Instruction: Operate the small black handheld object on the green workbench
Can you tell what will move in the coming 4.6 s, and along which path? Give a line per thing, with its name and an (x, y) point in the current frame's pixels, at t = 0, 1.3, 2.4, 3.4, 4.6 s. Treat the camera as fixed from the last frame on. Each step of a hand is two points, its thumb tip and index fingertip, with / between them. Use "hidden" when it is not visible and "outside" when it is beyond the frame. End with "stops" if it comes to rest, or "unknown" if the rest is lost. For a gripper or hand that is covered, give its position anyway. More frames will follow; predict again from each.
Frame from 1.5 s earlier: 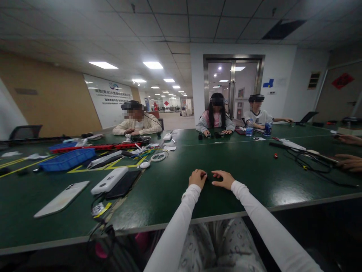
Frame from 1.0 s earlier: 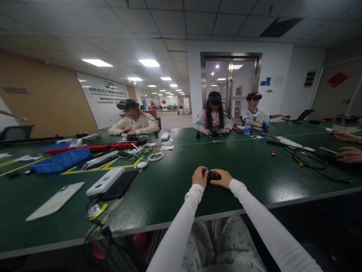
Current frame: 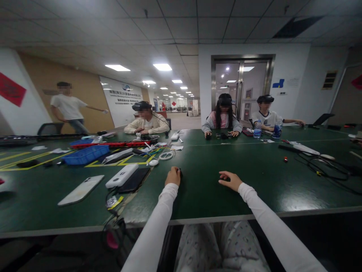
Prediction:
small black handheld object: (179, 174) (163, 176) (217, 176) (200, 171) (161, 177)
left hand: (179, 171)/(179, 169) (164, 174)/(163, 174) (218, 176)/(218, 174) (198, 170)/(199, 168) (158, 174)/(157, 173)

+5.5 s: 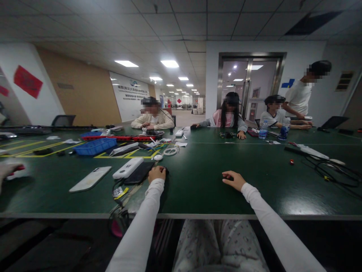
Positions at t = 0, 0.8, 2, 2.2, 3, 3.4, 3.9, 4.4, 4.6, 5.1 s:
small black handheld object: (166, 171) (217, 174) (206, 169) (181, 167) (165, 171) (166, 170) (203, 172) (215, 170) (215, 167) (200, 169)
left hand: (165, 169)/(164, 169) (219, 175)/(220, 174) (205, 167)/(205, 166) (180, 165)/(179, 163) (164, 168)/(163, 167) (166, 169)/(165, 169) (204, 172)/(204, 171) (217, 170)/(218, 168) (216, 167)/(215, 165) (199, 168)/(200, 166)

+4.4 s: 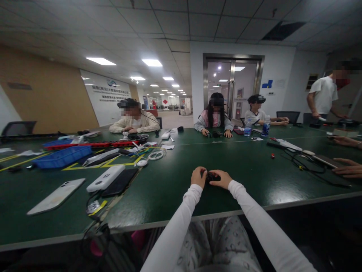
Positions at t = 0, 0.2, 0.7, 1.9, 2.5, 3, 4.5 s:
small black handheld object: (203, 172) (202, 170) (187, 173) (151, 178) (166, 177) (207, 177) (148, 178)
left hand: (205, 172)/(205, 171) (203, 170)/(203, 167) (187, 172)/(187, 170) (150, 175)/(148, 175) (169, 177)/(168, 175) (210, 179)/(210, 176) (144, 175)/(143, 173)

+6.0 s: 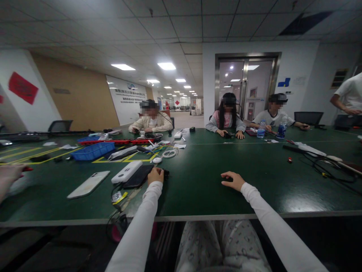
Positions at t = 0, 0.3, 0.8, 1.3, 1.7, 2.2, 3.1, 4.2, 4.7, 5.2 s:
small black handheld object: (165, 173) (166, 173) (166, 173) (167, 173) (168, 172) (168, 173) (218, 176) (196, 171) (168, 172) (169, 172)
left hand: (162, 170)/(160, 170) (163, 171)/(161, 171) (166, 172)/(161, 172) (166, 171)/(163, 172) (167, 172)/(165, 172) (167, 171)/(166, 172) (220, 178)/(221, 176) (195, 170)/(196, 168) (166, 168)/(164, 168) (167, 170)/(166, 169)

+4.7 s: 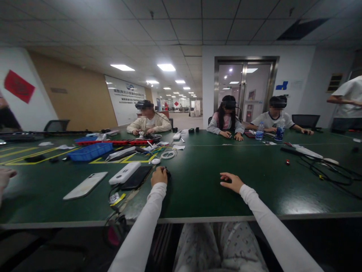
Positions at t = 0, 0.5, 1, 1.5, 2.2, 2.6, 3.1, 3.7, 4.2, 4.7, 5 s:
small black handheld object: (167, 173) (168, 173) (169, 174) (210, 175) (214, 171) (218, 173) (178, 172) (169, 175) stops
left hand: (165, 170)/(163, 169) (166, 172)/(165, 170) (169, 173)/(169, 172) (211, 175)/(211, 174) (214, 170)/(214, 168) (218, 172)/(218, 169) (176, 170)/(177, 167) (168, 173)/(168, 171) stops

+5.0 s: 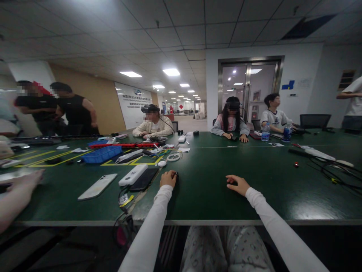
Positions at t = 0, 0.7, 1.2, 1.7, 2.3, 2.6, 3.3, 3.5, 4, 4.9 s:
small black handheld object: (176, 176) (189, 177) (223, 179) (218, 172) (202, 175) (179, 176) (177, 176) (177, 176) stops
left hand: (175, 176)/(176, 173) (190, 177)/(191, 175) (225, 180)/(226, 178) (218, 172)/(218, 168) (201, 173)/(202, 170) (177, 172)/(177, 171) (175, 175)/(176, 173) (176, 175)/(177, 174) (177, 175)/(178, 174) (180, 176)/(181, 175)

